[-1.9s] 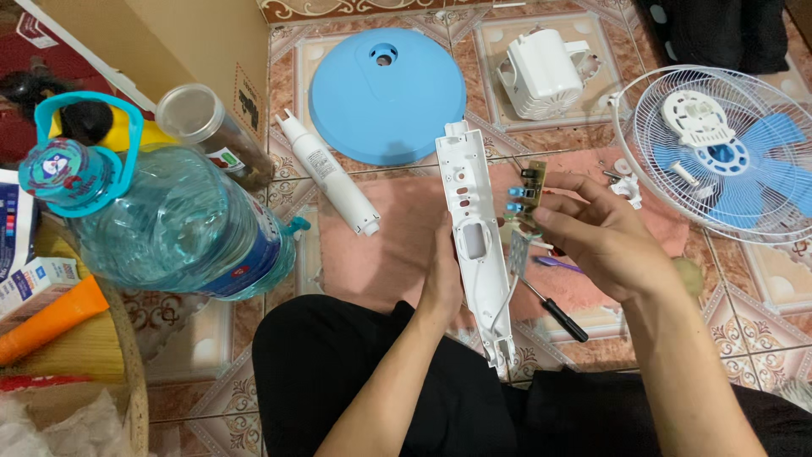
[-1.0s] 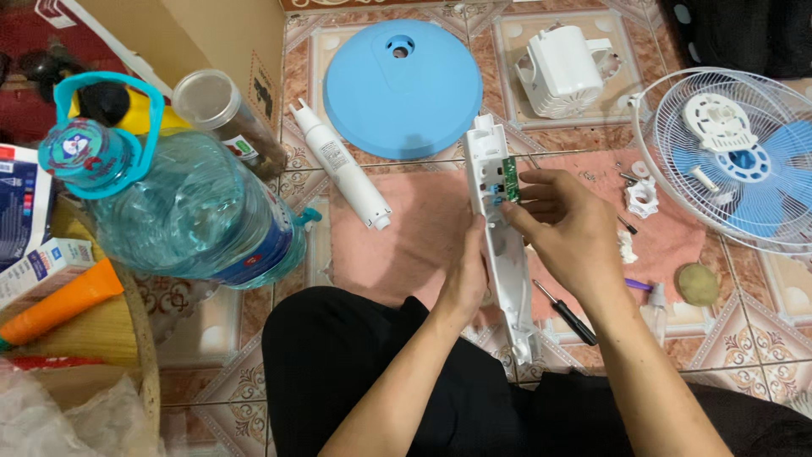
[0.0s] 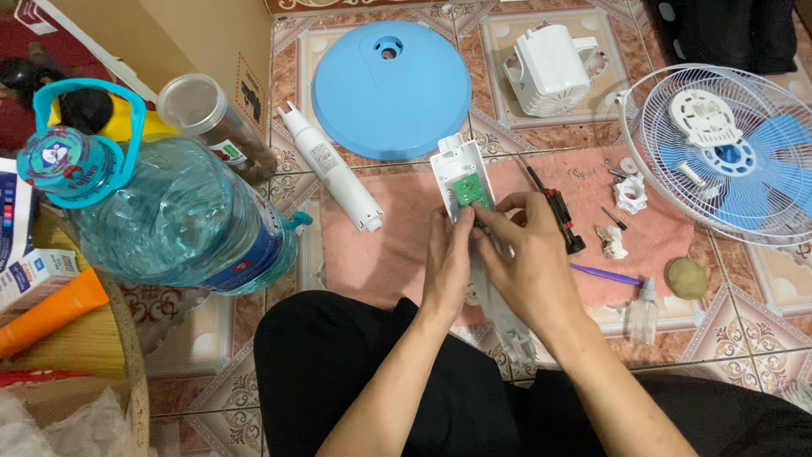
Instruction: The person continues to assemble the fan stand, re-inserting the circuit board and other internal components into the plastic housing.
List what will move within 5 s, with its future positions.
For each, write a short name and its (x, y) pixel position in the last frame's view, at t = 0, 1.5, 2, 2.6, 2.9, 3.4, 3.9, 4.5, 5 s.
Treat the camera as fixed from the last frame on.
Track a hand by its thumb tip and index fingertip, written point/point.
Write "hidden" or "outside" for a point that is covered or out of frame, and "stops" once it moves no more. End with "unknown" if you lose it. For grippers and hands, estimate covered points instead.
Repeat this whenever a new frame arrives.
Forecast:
green circuit board with blue buttons: (471, 194) (471, 209) (471, 210) (473, 215) (475, 213) (467, 207) (460, 206) (468, 206) (467, 208)
left hand: (470, 209)/(465, 198) (479, 211)/(475, 203) (480, 214)/(473, 206) (481, 217)/(472, 210) (487, 222)/(472, 207) (475, 212)/(462, 202) (469, 211)/(454, 201) (487, 209)/(467, 198) (475, 216)/(460, 204)
right hand: (481, 235)/(473, 207) (491, 229)/(511, 211) (491, 237)/(498, 225) (493, 239)/(499, 222) (494, 239)/(500, 222) (495, 284)/(506, 258) (496, 274)/(512, 248) (492, 279)/(506, 258) (490, 280)/(504, 257)

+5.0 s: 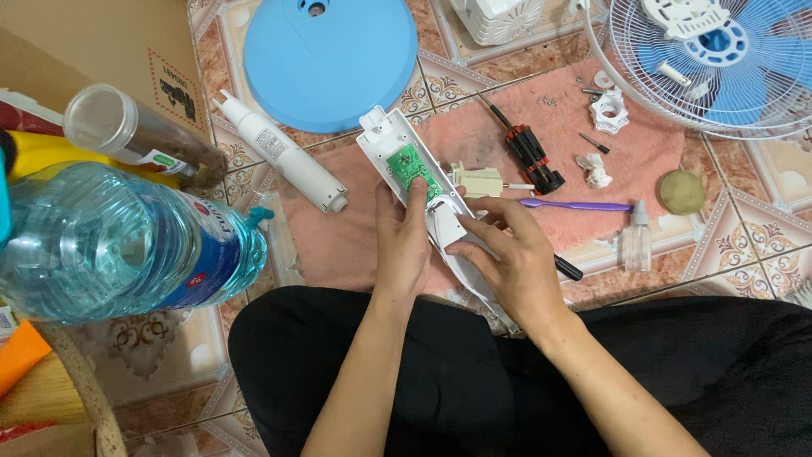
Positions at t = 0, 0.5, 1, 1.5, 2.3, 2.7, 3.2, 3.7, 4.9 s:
green circuit board with blue buttons: (412, 171) (413, 172) (415, 172) (417, 173) (416, 175) (422, 177) (422, 178) (428, 181) (431, 181)
small white wired display panel: (445, 225) (450, 226) (451, 223) (454, 221) (454, 221) (457, 224) (455, 226) (460, 227) (462, 228)
left hand: (421, 179)/(406, 168) (430, 175)/(416, 163) (426, 178)/(411, 165) (426, 181)/(412, 165) (438, 181)/(425, 167) (433, 184)/(420, 176) (438, 181)/(425, 169) (440, 189)/(426, 176) (451, 187)/(435, 174)
right hand: (447, 245)/(458, 218) (459, 232)/(463, 218) (453, 235)/(458, 237) (459, 231)/(465, 231) (463, 229)/(467, 233) (458, 229)/(474, 236) (453, 231)/(468, 223) (450, 239)/(463, 225) (457, 237)/(478, 231)

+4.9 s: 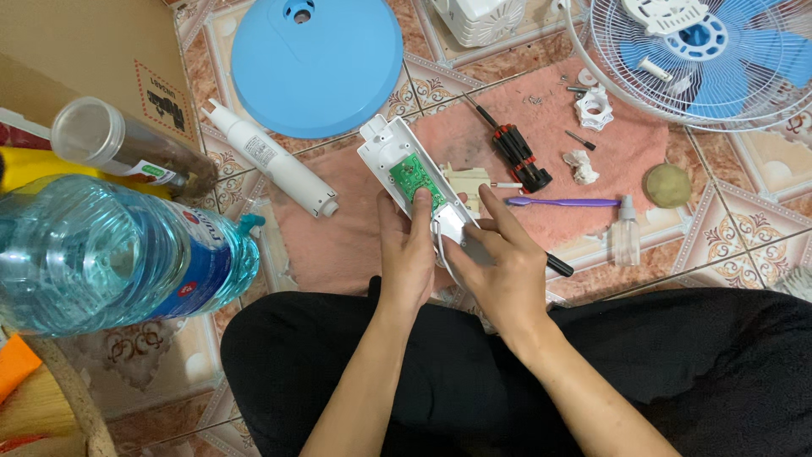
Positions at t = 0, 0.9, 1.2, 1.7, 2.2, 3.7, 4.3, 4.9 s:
long white plastic fan stand housing: (441, 223) (447, 232) (448, 231) (448, 225) (437, 222) (448, 231) (450, 230) (457, 233)
green circuit board with blue buttons: (416, 183) (422, 183) (425, 183) (422, 179) (405, 176) (419, 182) (431, 182) (444, 190)
left hand: (435, 188)/(420, 175) (431, 187)/(418, 181) (435, 189)/(422, 179) (436, 180)/(426, 172) (418, 175)/(404, 169) (427, 186)/(412, 188) (447, 182)/(429, 175) (461, 184)/(434, 170)
right hand: (445, 238)/(465, 230) (441, 233)/(454, 228) (443, 234)/(459, 230) (448, 227)/(453, 208) (487, 287)/(481, 280) (432, 218)/(441, 211) (475, 205)/(474, 190) (453, 164)/(443, 155)

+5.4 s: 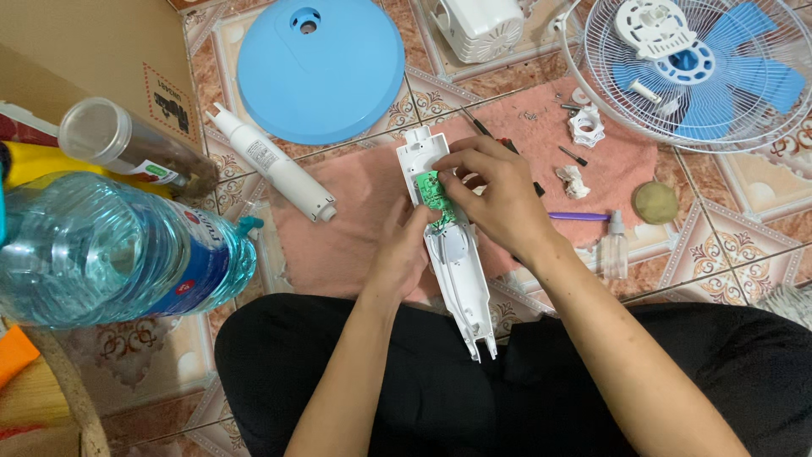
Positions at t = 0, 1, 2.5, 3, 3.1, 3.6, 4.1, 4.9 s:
long white plastic fan stand housing: (450, 242) (431, 239) (432, 236) (403, 219) (397, 219) (400, 212) (453, 213) (448, 228)
green circuit board with blue buttons: (435, 199) (406, 191) (414, 203) hidden hidden hidden (421, 167) (418, 188)
small white wired display panel: (454, 244) (434, 236) hidden hidden hidden hidden (456, 211) hidden
left hand: (447, 209)/(432, 199) (418, 198)/(406, 183) (421, 208)/(431, 186) (380, 190)/(398, 158) (381, 187)/(392, 163) (365, 179)/(407, 161) (430, 174)/(412, 176) (418, 170)/(411, 171)
right hand: (445, 175)/(436, 165) (519, 217)/(515, 205) (535, 221)/(528, 209) (533, 213)/(529, 204) (532, 215)/(528, 205) (532, 216)/(528, 208) (512, 214)/(514, 201) (432, 214)/(434, 203)

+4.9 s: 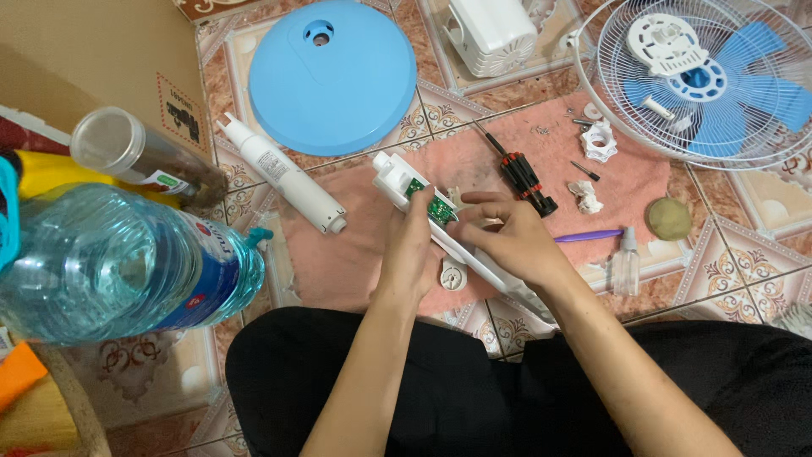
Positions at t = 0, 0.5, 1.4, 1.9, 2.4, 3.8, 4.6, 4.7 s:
long white plastic fan stand housing: (462, 244) (468, 244) (469, 246) (474, 246) (472, 243) (472, 249) (481, 252) (482, 252)
green circuit board with blue buttons: (431, 203) (443, 210) (444, 217) (453, 221) (452, 217) (447, 219) (458, 221) (459, 221)
left hand: (433, 186)/(424, 186) (445, 184)/(450, 193) (437, 182)/(444, 188) (450, 188)/(458, 194) (455, 184)/(464, 189) (452, 196)/(453, 195) (474, 206)/(469, 207) (471, 207)/(471, 208)
right hand: (448, 231)/(449, 219) (460, 222)/(457, 228) (462, 244)/(459, 219) (465, 243)/(461, 222) (464, 241)/(465, 222) (472, 236)/(468, 222) (464, 232)/(464, 234) (465, 234)/(464, 236)

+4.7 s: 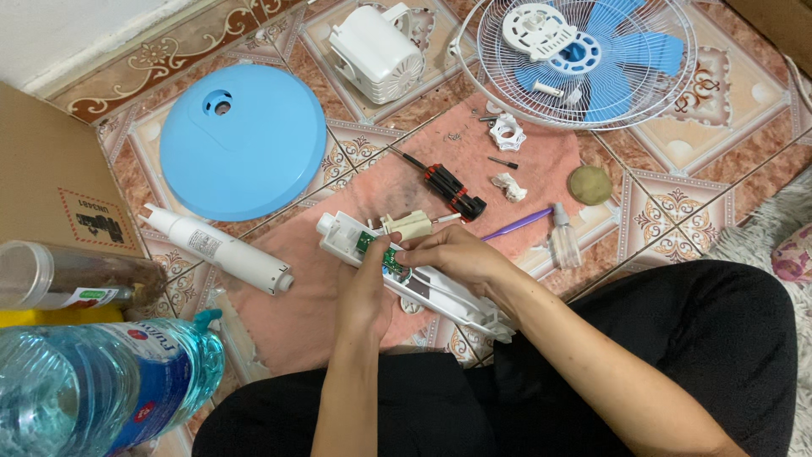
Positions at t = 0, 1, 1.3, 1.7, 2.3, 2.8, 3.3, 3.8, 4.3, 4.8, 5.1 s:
long white plastic fan stand housing: (414, 274) (412, 273) (413, 273) (421, 272) (422, 269) (425, 271) (426, 275) (431, 273) stops
green circuit board with blue buttons: (383, 251) (396, 244) (400, 245) (397, 244) (398, 244) (402, 247) (411, 254) (422, 246) (475, 253) stops
left hand: (390, 235)/(393, 235) (407, 237)/(399, 231) (403, 246)/(401, 234) (362, 216)/(390, 212) (351, 223)/(388, 218) (353, 225)/(394, 217) (395, 230)/(404, 215) (441, 267)/(426, 221) (446, 278)/(429, 221) (444, 272)/(434, 230) (446, 267)/(434, 230)
right hand: (390, 263)/(392, 263) (415, 242)/(407, 261) (413, 276)/(405, 244) (412, 275)/(404, 245) (411, 271)/(410, 238) (415, 275)/(409, 242) (422, 279)/(420, 243) (431, 266)/(423, 231) (466, 274)/(464, 236) (469, 270)/(464, 239) (467, 265)/(465, 239)

